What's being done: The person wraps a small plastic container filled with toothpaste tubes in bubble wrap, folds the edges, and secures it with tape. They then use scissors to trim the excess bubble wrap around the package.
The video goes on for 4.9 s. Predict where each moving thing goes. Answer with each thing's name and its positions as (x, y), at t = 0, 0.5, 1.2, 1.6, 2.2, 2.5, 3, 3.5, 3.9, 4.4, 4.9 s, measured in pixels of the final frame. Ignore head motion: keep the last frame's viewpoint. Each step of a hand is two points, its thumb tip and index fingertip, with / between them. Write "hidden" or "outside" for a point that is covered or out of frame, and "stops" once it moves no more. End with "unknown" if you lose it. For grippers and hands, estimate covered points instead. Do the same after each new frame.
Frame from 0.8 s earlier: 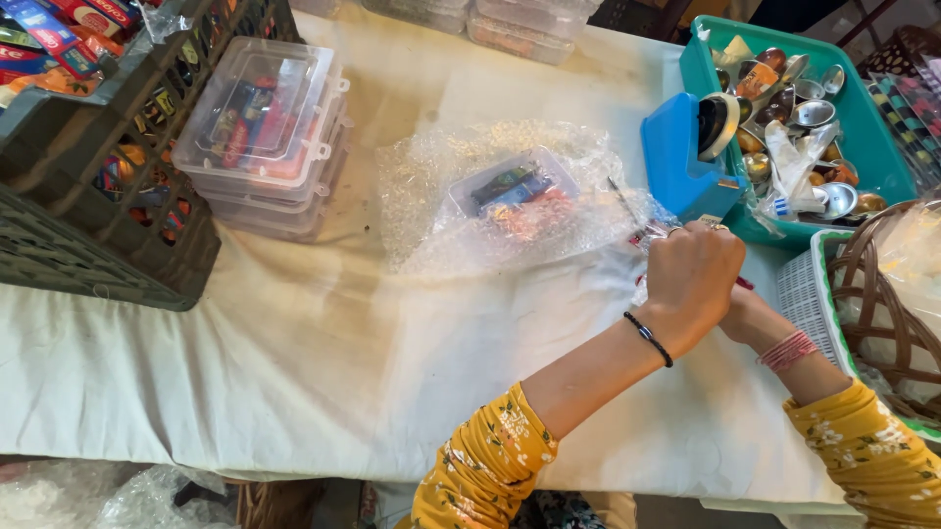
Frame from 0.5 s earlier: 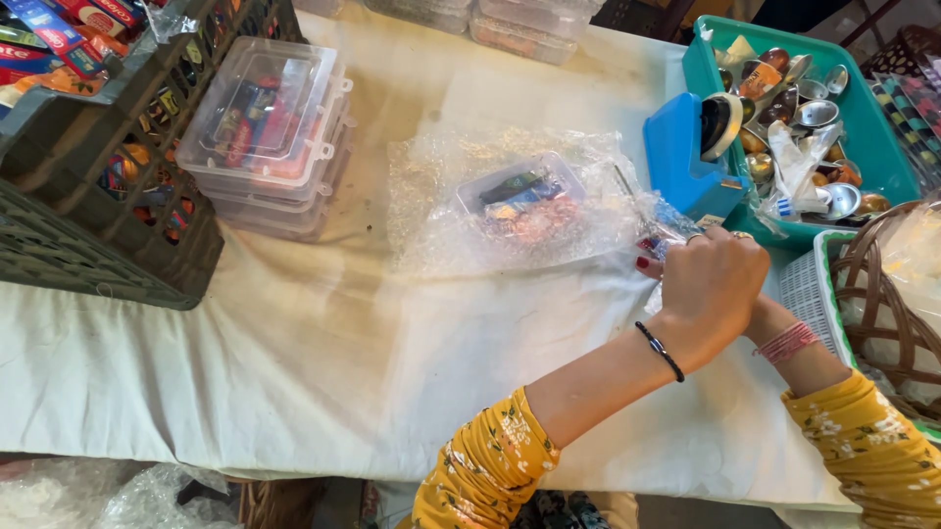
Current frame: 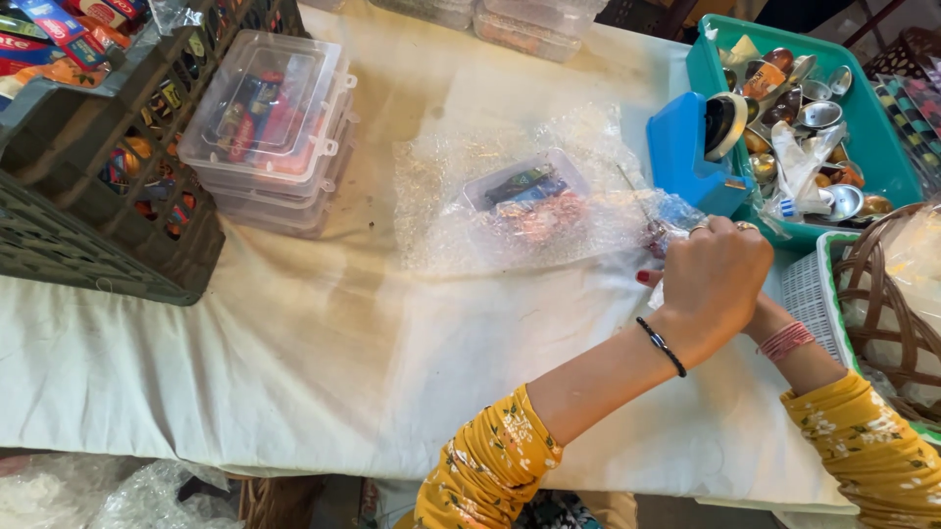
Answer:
blue-handled scissors: (648, 219) (650, 212) (653, 207) (652, 168) (650, 154) (674, 183) (810, 171) (804, 196) (871, 186) stops
bubble wrap sheet: (522, 197) (523, 191) (529, 193) (538, 187) (539, 197) (539, 197) (539, 197) (539, 197) (539, 197) (523, 189) (525, 190)
small bubble wrap strip: (676, 216) (682, 213) (698, 229) (709, 222) (702, 214) (674, 293) (481, 302) (500, 358) (468, 371) outside outside
left hand: (734, 256)/(735, 249) (745, 263)/(744, 254) (773, 294)/(762, 269) (775, 306)/(777, 291) (835, 385)/(809, 364) (660, 283)/(660, 268) (503, 345)/(495, 334) (511, 374)/(509, 336) (479, 358)/(502, 311) outside (6, 83)/outside
right hand: (674, 285)/(660, 267) (664, 284)/(671, 255) (689, 236)/(666, 227) (622, 202)/(658, 223) (625, 184)/(657, 182) (670, 248)/(684, 226) (742, 229)/(754, 206) (822, 201)/(831, 200) (559, 248)/(574, 191) (523, 267)/(534, 212) (529, 265)/(537, 213)

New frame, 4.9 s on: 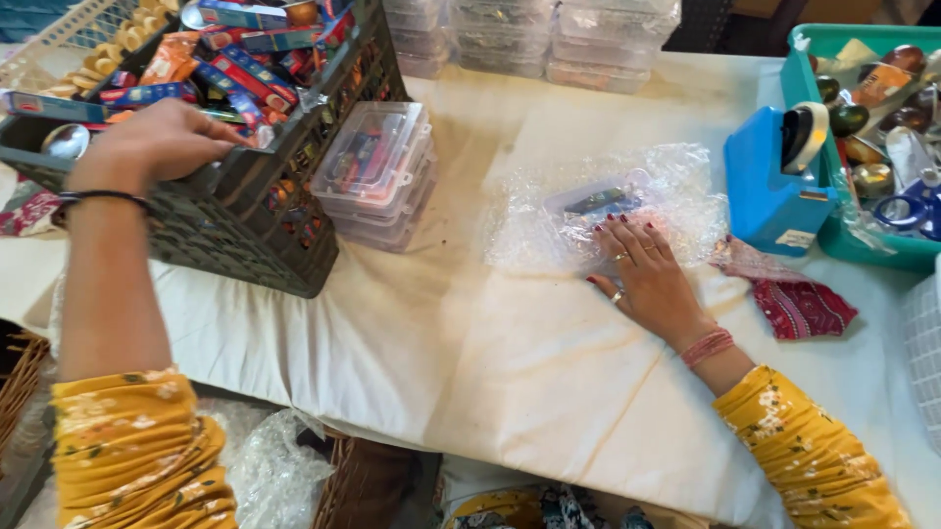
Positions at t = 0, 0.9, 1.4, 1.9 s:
bubble wrap sheet: (606, 210) (620, 233) (612, 245) (610, 297)
small clear container of toothpaste tubes: (606, 215) (632, 224) (624, 232) (610, 266)
small bubble wrap strip: (238, 96) (277, 131) stops
left hand: (234, 158)/(230, 141) (559, 315)/(551, 301) (622, 334)/(629, 272) (546, 366)/(566, 336)
right hand: (594, 278)/(599, 229) (643, 322)/(643, 290) (650, 241)/(644, 201) (634, 301)/(639, 248)

